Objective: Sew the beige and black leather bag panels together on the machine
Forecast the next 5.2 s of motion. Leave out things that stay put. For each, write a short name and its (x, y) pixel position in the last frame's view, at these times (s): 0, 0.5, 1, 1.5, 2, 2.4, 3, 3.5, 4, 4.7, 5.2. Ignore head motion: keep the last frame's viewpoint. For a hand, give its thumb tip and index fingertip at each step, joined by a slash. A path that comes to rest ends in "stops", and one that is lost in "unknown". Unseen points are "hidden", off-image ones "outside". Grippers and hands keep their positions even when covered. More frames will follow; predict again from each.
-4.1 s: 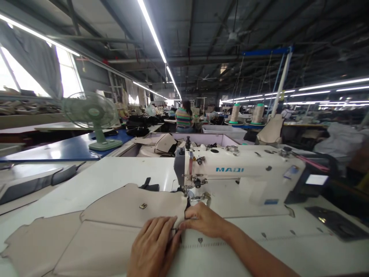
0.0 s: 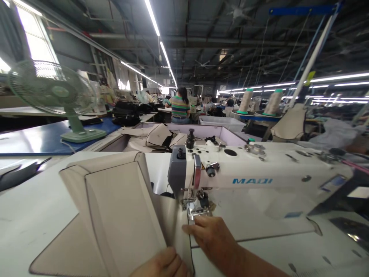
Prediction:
beige leather bag panel with black backing: (118, 215) (128, 203) (129, 190) (121, 189) (123, 200) (124, 195) (118, 197) (122, 194) (123, 186) (126, 185) (123, 187)
right hand: (190, 229)/(185, 231) (193, 229)/(186, 233) (183, 232)/(185, 228) (184, 227)/(187, 230) (191, 239)/(185, 236) (187, 225)/(183, 230) (186, 227)/(184, 233) (193, 232)/(183, 218) (190, 225)/(181, 213) (187, 225)/(181, 214) (188, 221)/(182, 217)

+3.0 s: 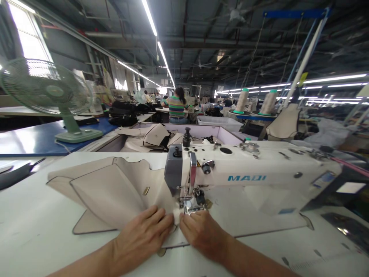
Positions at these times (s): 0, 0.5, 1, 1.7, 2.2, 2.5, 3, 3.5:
beige leather bag panel with black backing: (115, 196) (119, 193) (120, 185) (124, 184) (120, 186) (119, 191) stops
left hand: (169, 227)/(169, 227) (171, 230)/(176, 220) (172, 217)/(175, 211) (172, 212)/(175, 209) (174, 210)/(176, 207) (174, 210)/(176, 207) (175, 210)/(177, 203) (175, 210)/(177, 204)
right hand: (184, 224)/(182, 230) (191, 229)/(181, 215) (187, 223)/(179, 211) (185, 222)/(178, 212) (186, 219)/(179, 215) (186, 219)/(179, 215) (186, 217)/(181, 225) (187, 218)/(181, 225)

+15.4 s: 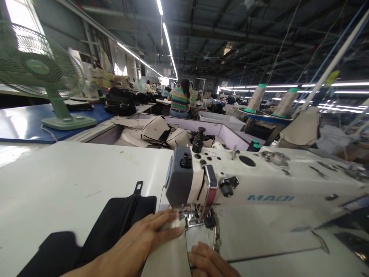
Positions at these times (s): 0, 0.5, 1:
beige leather bag panel with black backing: (167, 258) (166, 257) (161, 270)

